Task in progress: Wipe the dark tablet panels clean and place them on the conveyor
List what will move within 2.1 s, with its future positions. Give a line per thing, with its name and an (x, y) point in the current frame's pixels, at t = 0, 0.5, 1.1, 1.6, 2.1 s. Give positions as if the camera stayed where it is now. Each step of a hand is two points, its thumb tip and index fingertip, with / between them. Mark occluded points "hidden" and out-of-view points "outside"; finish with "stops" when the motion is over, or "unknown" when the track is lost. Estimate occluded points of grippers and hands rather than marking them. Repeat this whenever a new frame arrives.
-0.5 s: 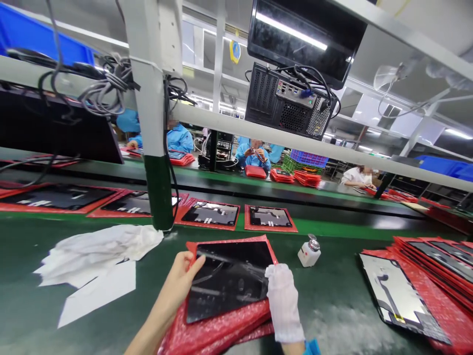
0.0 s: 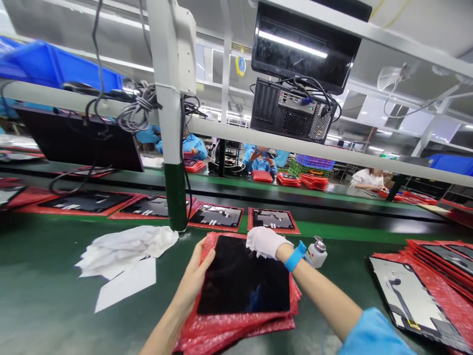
dark tablet panel: (244, 276) (248, 243) (241, 283) (243, 282) (243, 279)
white wiping cloth: (255, 244) (275, 248) (243, 254) (277, 289) (258, 271)
left hand: (218, 248)/(212, 237) (222, 247)/(226, 249) (226, 260)/(226, 253) stops
right hand: (254, 218)/(257, 216) (277, 246)/(268, 241) (243, 242)/(236, 249) (267, 278)/(269, 270) (256, 274)/(251, 262)

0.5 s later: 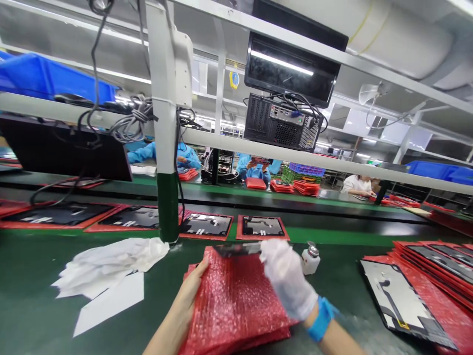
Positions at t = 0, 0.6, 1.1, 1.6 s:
dark tablet panel: (242, 249) (235, 291) (237, 290) (237, 288)
white wiping cloth: (269, 253) (237, 261) (271, 297) (252, 279)
left hand: (215, 255)/(219, 257) (220, 268)/(219, 262) stops
right hand: (271, 252)/(262, 247) (237, 248)/(230, 256) (261, 286)/(263, 277) (250, 282)/(245, 270)

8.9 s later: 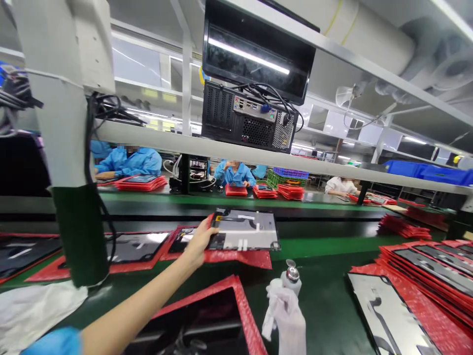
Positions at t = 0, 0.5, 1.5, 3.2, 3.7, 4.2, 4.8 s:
dark tablet panel: (244, 231) (260, 235) (116, 296) stops
dark tablet panel: (196, 330) (196, 330) outside outside (168, 351) outside outside
white wiping cloth: hidden hidden (225, 308) (201, 305) outside (193, 331) outside
red bubble-wrap sleeve: (240, 256) (262, 240) (101, 315) stops
left hand: (219, 227)/(218, 217) (247, 220)/(245, 218) outside (118, 344)/(132, 333) (118, 349)/(131, 352) outside/(143, 333) outside/(148, 324)

